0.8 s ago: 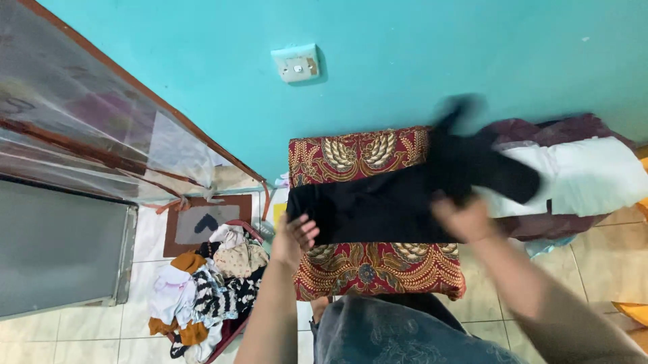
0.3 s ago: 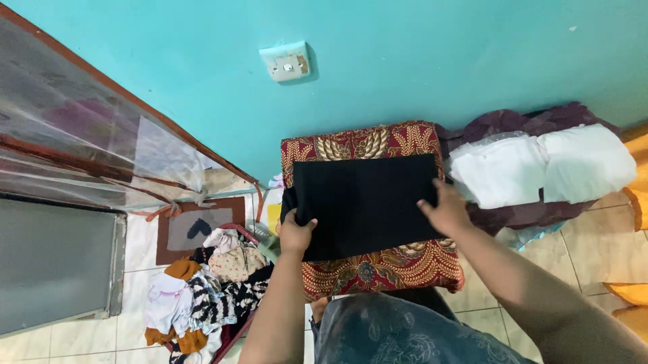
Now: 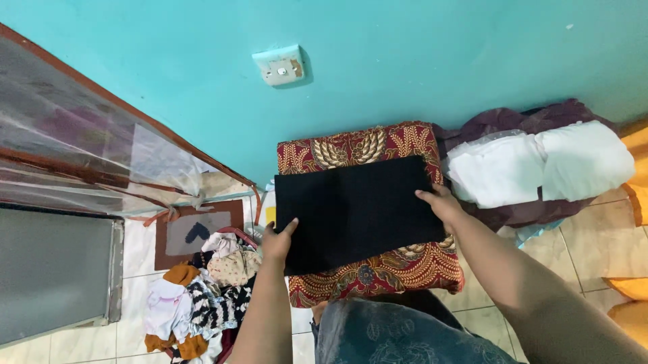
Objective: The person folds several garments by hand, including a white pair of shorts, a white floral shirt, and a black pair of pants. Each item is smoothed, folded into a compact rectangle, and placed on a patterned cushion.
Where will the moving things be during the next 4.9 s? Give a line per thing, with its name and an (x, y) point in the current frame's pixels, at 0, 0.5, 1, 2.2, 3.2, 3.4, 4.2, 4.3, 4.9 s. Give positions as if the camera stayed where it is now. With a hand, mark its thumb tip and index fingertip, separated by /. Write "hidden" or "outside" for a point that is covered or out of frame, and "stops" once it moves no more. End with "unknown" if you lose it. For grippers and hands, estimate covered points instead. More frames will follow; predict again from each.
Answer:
black pants: (358, 214) (354, 197) (373, 216) (345, 228) (498, 130) (478, 154) (488, 130) (488, 130) hidden
left hand: (296, 222)/(276, 222) (295, 219)/(285, 203) (294, 251)/(288, 234) (300, 219)/(311, 234) (403, 145)/(415, 154) (405, 151)/(416, 160) (285, 185)/(307, 180) (245, 194)/(267, 186) (55, 298)/(68, 286)
right hand: (418, 193)/(431, 187) (427, 190)/(426, 174) (471, 196)/(473, 196) (365, 215)/(371, 223) (486, 160)/(480, 153) (472, 181)/(472, 176) (354, 161)/(376, 127) (302, 162)/(313, 120) (83, 249)/(56, 203)

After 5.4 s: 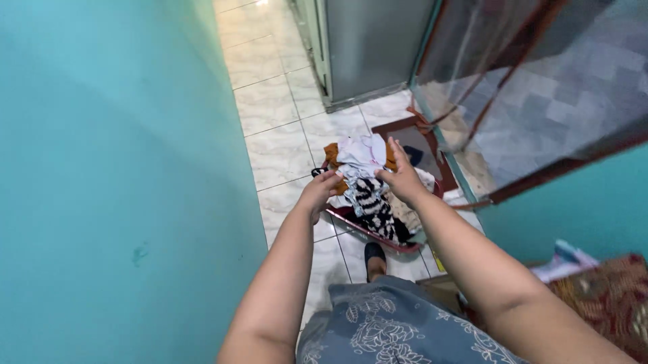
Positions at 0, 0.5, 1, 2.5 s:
left hand: (341, 175)/(334, 172) (328, 120)/(323, 123) (327, 110)/(323, 114) (338, 172)/(334, 174)
right hand: (375, 172)/(391, 136) (354, 125)/(365, 95) (353, 119)/(362, 95) (388, 183)/(400, 177)

